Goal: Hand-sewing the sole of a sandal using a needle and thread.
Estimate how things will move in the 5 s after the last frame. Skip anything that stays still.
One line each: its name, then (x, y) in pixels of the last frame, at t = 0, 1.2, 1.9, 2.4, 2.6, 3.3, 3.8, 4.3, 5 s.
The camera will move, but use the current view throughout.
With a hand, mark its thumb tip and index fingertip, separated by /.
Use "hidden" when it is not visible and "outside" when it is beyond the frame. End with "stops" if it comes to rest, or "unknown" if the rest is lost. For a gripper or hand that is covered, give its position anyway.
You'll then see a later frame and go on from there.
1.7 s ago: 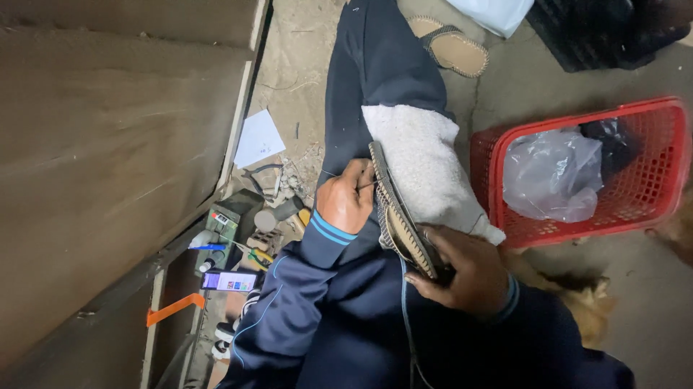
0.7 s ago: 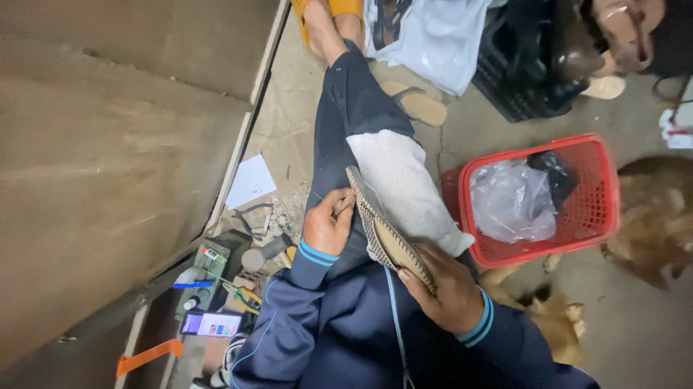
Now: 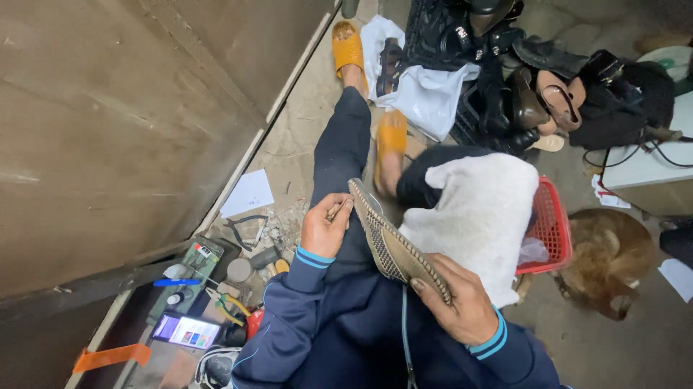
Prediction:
tan flip-flop sandal with woven strap: (392, 244) (500, 234) (490, 200) (496, 196) (498, 190) (492, 216) (438, 200) (453, 179) (410, 203)
sewing awl needle: (337, 210) (410, 207) (415, 147) (437, 152) (440, 153) (440, 154) (426, 156) (432, 154) (387, 159)
white sewing thread: hidden (347, 222) (359, 157) (377, 150) (383, 147) (385, 148) (428, 153) (475, 159) (418, 176)
left hand: (349, 204)/(353, 203) (432, 207)/(426, 206) (415, 163)/(420, 146) (426, 164)/(432, 152) (428, 165)/(434, 153) (423, 167)/(435, 152) (412, 160)/(430, 154) (425, 160)/(435, 155) (384, 162)/(388, 162)
right hand: (418, 282)/(412, 263) (486, 266)/(478, 271) (469, 218)/(467, 205) (472, 207)/(484, 198) (471, 206)/(477, 198) (463, 228)/(469, 221) (435, 205)/(448, 182) (466, 161)/(471, 143) (423, 192)/(414, 166)

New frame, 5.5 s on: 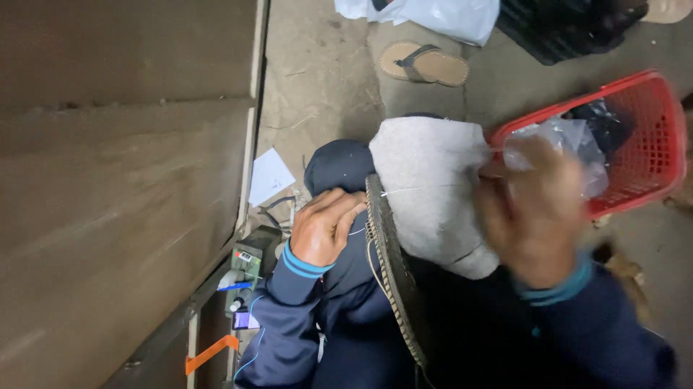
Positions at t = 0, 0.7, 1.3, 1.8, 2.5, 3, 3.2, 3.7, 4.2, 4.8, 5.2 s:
tan flip-flop sandal with woven strap: (392, 270) (430, 250) (421, 250) (427, 237) (420, 238) (423, 231) (414, 226) (423, 227) (432, 225) (422, 225) (428, 228)
sewing awl needle: (365, 198) (394, 183) (387, 184) (344, 196) (326, 210) (355, 218) (363, 225) (369, 205) (385, 186) (341, 217) (218, 251)
white sewing thread: (417, 189) (492, 179) (410, 185) (372, 189) (366, 187) (383, 190) (377, 186) (377, 190) (387, 180) (376, 198) (322, 210)
left hand: (358, 207)/(367, 199) (393, 185)/(394, 190) (388, 189)/(386, 192) (381, 198)/(341, 212) (346, 206)/(340, 228) (376, 208)/(380, 204) (385, 213)/(375, 226) (370, 201)/(355, 224) (385, 189)/(385, 184) (362, 210)/(364, 212) (211, 254)/(228, 252)
right hand: (480, 182)/(493, 163) (445, 209)/(432, 201) (426, 194)/(409, 171) (424, 181)/(406, 157) (481, 259)/(484, 262) (450, 288)/(436, 226) (435, 279)/(424, 220) (453, 273)/(444, 214) (468, 259)/(459, 248) (463, 269)/(456, 243) (466, 269)/(461, 253)

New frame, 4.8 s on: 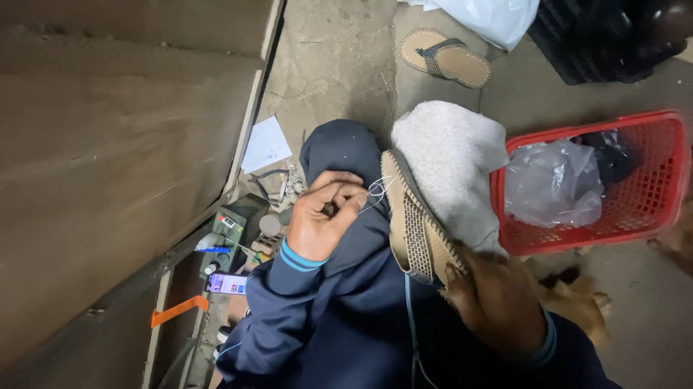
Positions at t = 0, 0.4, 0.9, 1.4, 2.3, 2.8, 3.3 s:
tan flip-flop sandal with woven strap: (418, 225) (423, 229) (410, 245) (410, 245) (421, 224) (461, 223) (460, 223)
sewing awl needle: (338, 203) (205, 216) (202, 211) (374, 186) (371, 175) (412, 194) (422, 190)
white sewing thread: (377, 190) (320, 191) (350, 186) (373, 197) (375, 176) (358, 177) (358, 177)
left hand: (360, 200)/(362, 203) (198, 218)/(215, 218) (203, 206)/(203, 205) (371, 188)/(379, 183) (370, 198)/(367, 166) (392, 219)/(400, 198) (401, 213)/(410, 195)
right hand: (449, 276)/(448, 248) (453, 276)/(450, 260) (521, 196)/(544, 176) (424, 201)/(425, 206) (446, 262)/(438, 217) (519, 229)/(498, 204) (520, 229)/(492, 202)

